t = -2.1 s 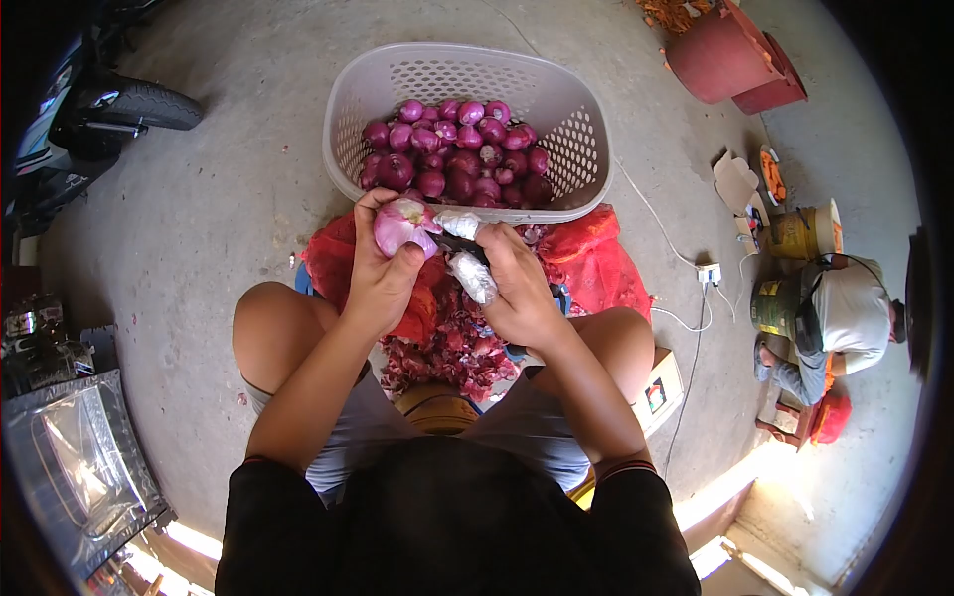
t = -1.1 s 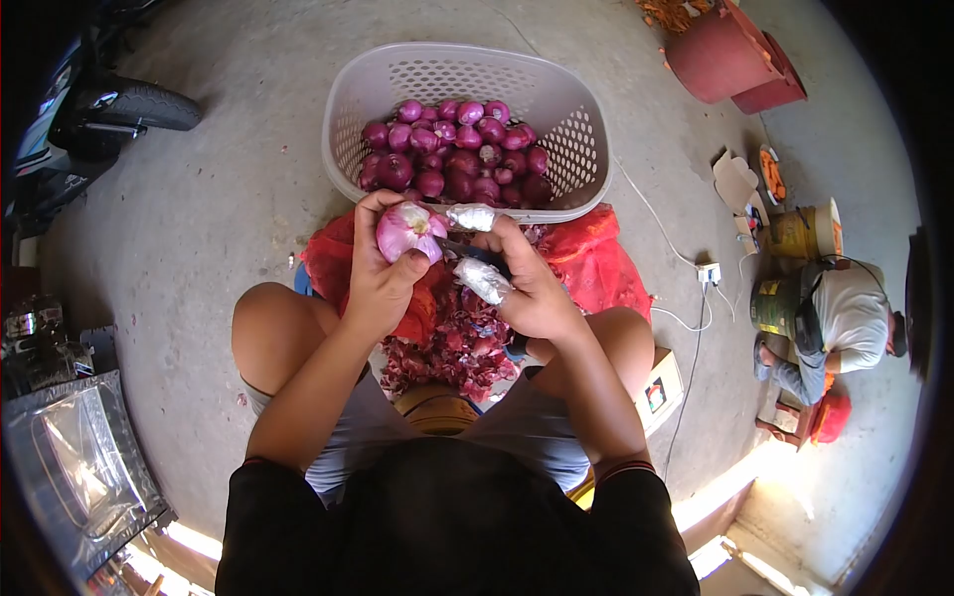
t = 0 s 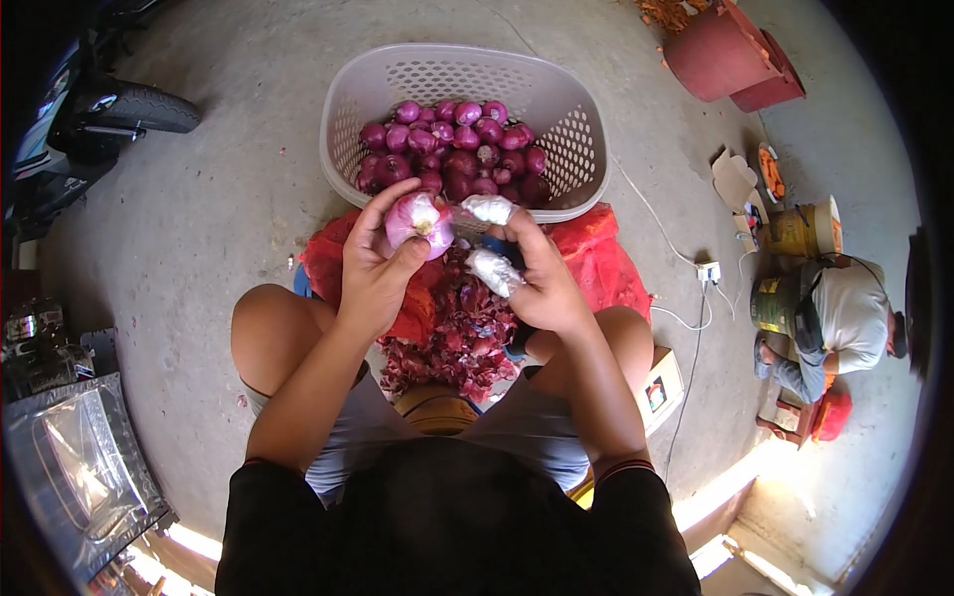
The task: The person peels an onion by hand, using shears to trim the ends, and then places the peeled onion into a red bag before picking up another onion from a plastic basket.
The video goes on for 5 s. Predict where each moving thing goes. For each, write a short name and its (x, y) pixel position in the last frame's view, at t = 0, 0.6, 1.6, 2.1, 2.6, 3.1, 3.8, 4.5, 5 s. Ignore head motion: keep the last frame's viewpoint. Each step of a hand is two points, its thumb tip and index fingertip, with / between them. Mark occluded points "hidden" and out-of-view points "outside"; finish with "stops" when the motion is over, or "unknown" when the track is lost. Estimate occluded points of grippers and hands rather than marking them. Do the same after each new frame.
small blue-handled cutter: (483, 240) (481, 239) (487, 246) (488, 221) (486, 245) (477, 250) (478, 244) (495, 242) (478, 252)
left hand: (428, 241)/(414, 181) (441, 244)/(419, 183) (446, 251)/(421, 183) (450, 254)/(424, 189) (423, 229)/(415, 187) (393, 211)/(411, 180) (402, 215)/(421, 188) (390, 217)/(408, 185) (369, 199)/(429, 194)
right hand: (479, 268)/(484, 213) (479, 266)/(475, 218) (481, 274)/(479, 209) (493, 251)/(479, 200) (475, 276)/(482, 216) (482, 280)/(481, 223) (474, 272)/(469, 227) (495, 268)/(494, 202) (458, 273)/(469, 217)

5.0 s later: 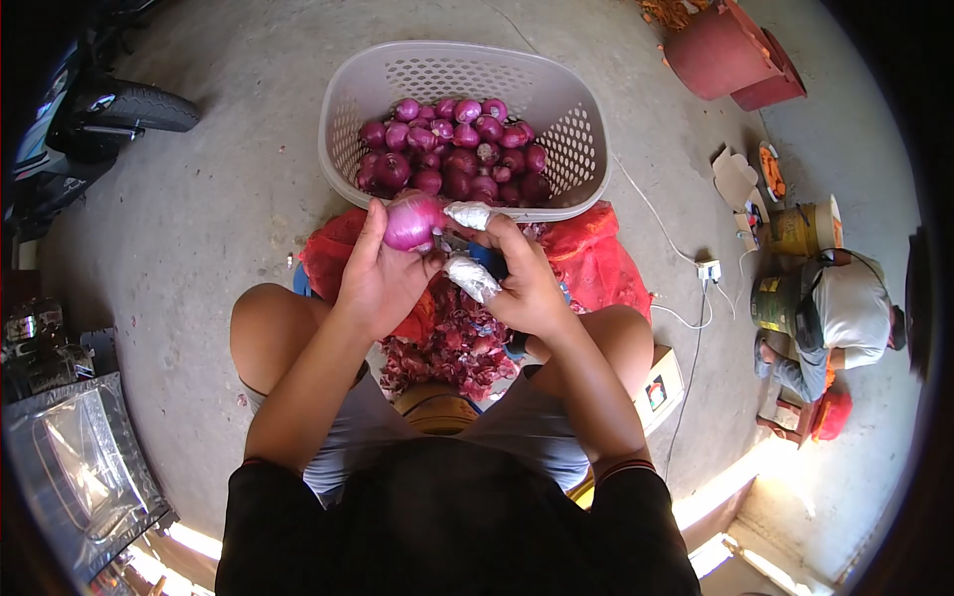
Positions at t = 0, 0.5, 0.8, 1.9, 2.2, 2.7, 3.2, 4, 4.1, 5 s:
peeled pale purple onion: (413, 221) (398, 215) (407, 217) (424, 236) (428, 236) (429, 243) (438, 246) stops
small blue-handled cutter: (477, 252) (500, 212) (474, 248) (480, 251) (497, 235) (489, 256) (496, 241) (489, 255) (489, 254) (518, 221)
left hand: (367, 198)/(427, 193) (348, 195)/(412, 196) (382, 207)/(414, 190) (446, 256)/(424, 199) (445, 255)/(423, 198) (457, 263)/(437, 206) (462, 268)/(447, 211) (459, 272)/(448, 194) (458, 272)/(449, 199) (469, 276)/(446, 205)
right hand: (458, 273)/(468, 216) (482, 234)/(507, 180) (461, 274)/(473, 219) (469, 274)/(468, 231) (478, 261)/(486, 211) (484, 283)/(475, 234) (490, 264)/(488, 221) (499, 283)/(489, 217) (494, 280)/(484, 221) (509, 243)/(511, 189)

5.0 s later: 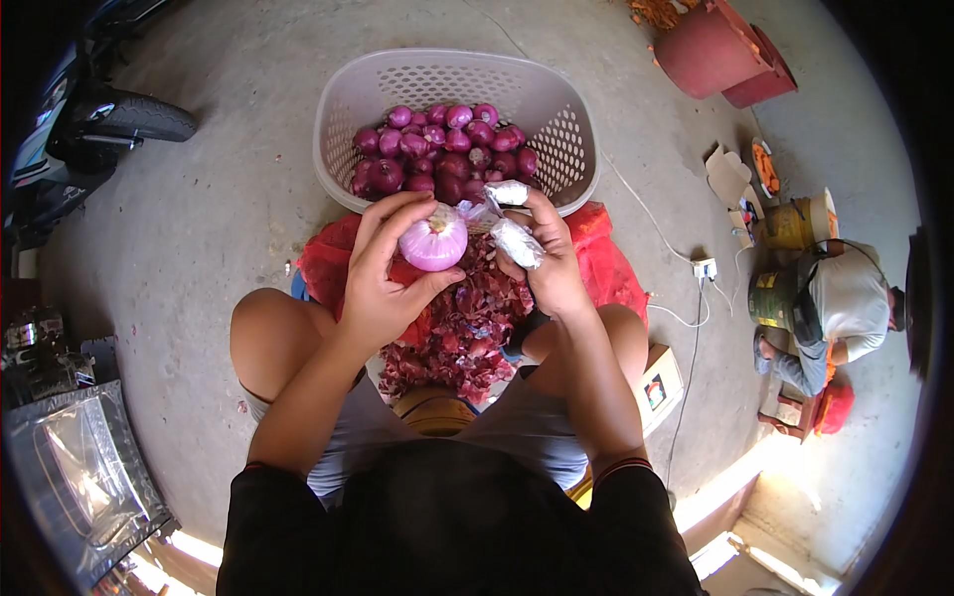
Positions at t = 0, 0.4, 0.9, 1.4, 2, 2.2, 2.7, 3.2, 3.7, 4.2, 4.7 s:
small blue-handled cutter: (504, 218) (486, 247) (499, 227) (487, 262) (491, 252) (494, 243) (485, 252) (498, 227) (499, 219) (479, 249) (483, 254)
left hand: (457, 271)/(433, 203) (457, 274)/(432, 193) (454, 277)/(436, 197) (444, 272)/(434, 196) (445, 271)/(446, 202) (444, 272)/(446, 201) (437, 267)/(445, 201) (441, 271)/(439, 206) (426, 264)/(419, 197) (432, 255)/(417, 194) (418, 245)/(418, 193)
right hand: (496, 239)/(496, 188) (482, 270)/(475, 212) (488, 248)/(492, 202) (484, 282)/(478, 211) (494, 276)/(481, 220) (491, 270)/(483, 215) (491, 278)/(477, 223) (490, 250)/(491, 205) (484, 240)/(496, 184) (469, 273)/(475, 218) (471, 276)/(476, 221)

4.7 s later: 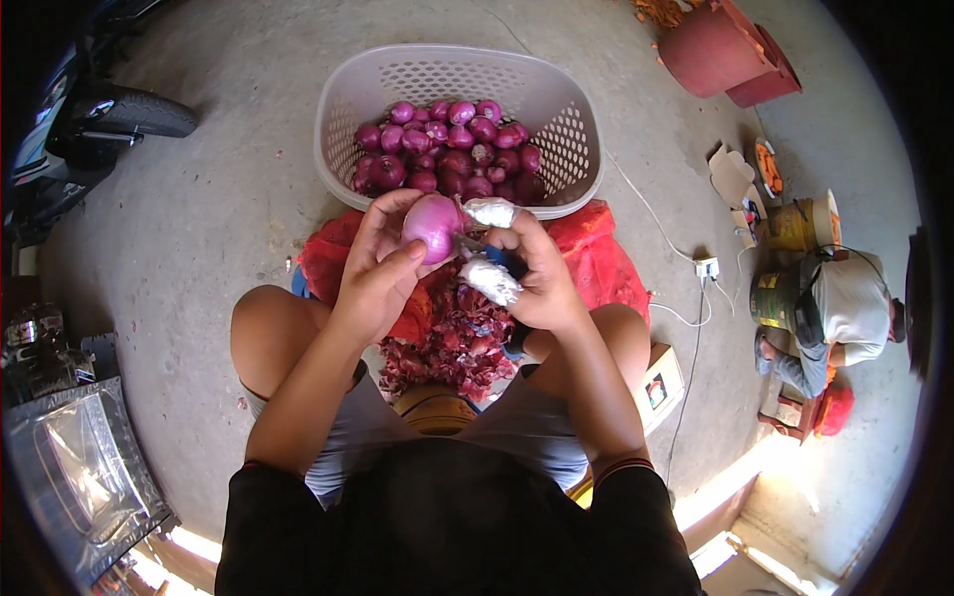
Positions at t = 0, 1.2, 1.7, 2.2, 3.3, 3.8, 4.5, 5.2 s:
peeled pale purple onion: (432, 228) (419, 239) (390, 223) (385, 210) (432, 230) (419, 152) (439, 157) (439, 157)
small blue-handled cutter: (486, 253) (479, 242) (511, 257) (503, 270) (491, 281) (483, 263) (489, 247) (487, 241)
left hand: (420, 244)/(420, 191) (379, 241)/(413, 197) (346, 215)/(403, 184) (347, 199)/(407, 176) (403, 214)/(449, 200) (384, 164)/(388, 145) (357, 268)/(348, 264) (351, 263)/(347, 264)
right hand: (474, 276)/(480, 220) (461, 263)/(464, 214) (511, 278)/(499, 229) (503, 292)/(502, 232) (492, 307)/(490, 248) (488, 284)/(486, 246) (492, 261)/(501, 233) (504, 265)/(495, 223)

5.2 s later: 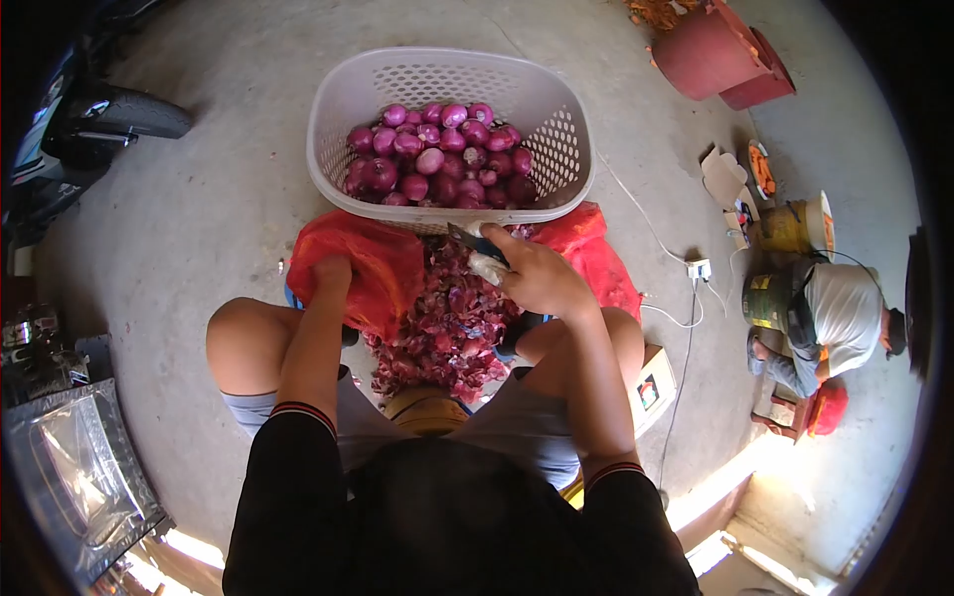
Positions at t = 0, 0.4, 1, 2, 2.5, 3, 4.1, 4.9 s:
small blue-handled cutter: (477, 244) (479, 247) (488, 254) (485, 257) (475, 254) (468, 259) (505, 268) (503, 255)
left hand: (343, 265)/(340, 266) (346, 268)/(337, 266) (366, 269)/(357, 262) (459, 289)/(459, 245) (455, 292)/(453, 231) (443, 293)/(444, 228) (455, 283)/(463, 220) (434, 256)/(460, 211)
right hand: (494, 268)/(485, 226) (494, 269)/(485, 228) (500, 274)/(489, 234) (491, 273)/(482, 226) (481, 273)/(470, 231) (472, 277)/(462, 239) (521, 288)/(508, 233) (515, 278)/(508, 221)

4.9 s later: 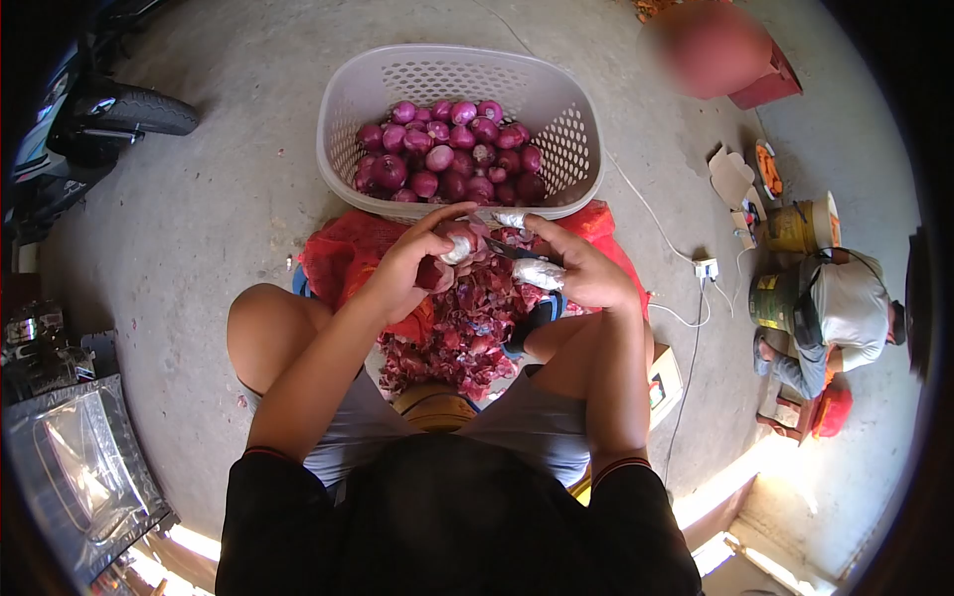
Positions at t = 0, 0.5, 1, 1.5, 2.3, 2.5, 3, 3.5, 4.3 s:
small blue-handled cutter: (514, 252) (517, 233) (527, 234) (479, 244) (485, 253) (485, 252) (481, 250) (478, 250) (507, 234)
dark red onion with papery skin: (455, 243) (462, 248) (447, 222) (445, 217) (442, 234) (442, 234) (436, 235) (430, 238) (446, 235)
left hand: (447, 252)/(472, 207) (463, 260)/(476, 209) (425, 210)/(455, 195) (416, 206)/(460, 198) (417, 213)/(459, 220) (412, 210)/(457, 219) (414, 215)/(447, 230) (413, 209)/(444, 234) (443, 251)/(457, 204)
right hand: (526, 274)/(519, 217) (494, 262)/(498, 198) (508, 267)/(509, 217) (500, 273)/(496, 203) (495, 275)/(478, 229) (489, 273)/(475, 232) (482, 275)/(475, 238) (476, 272)/(468, 234) (494, 254)/(489, 210)

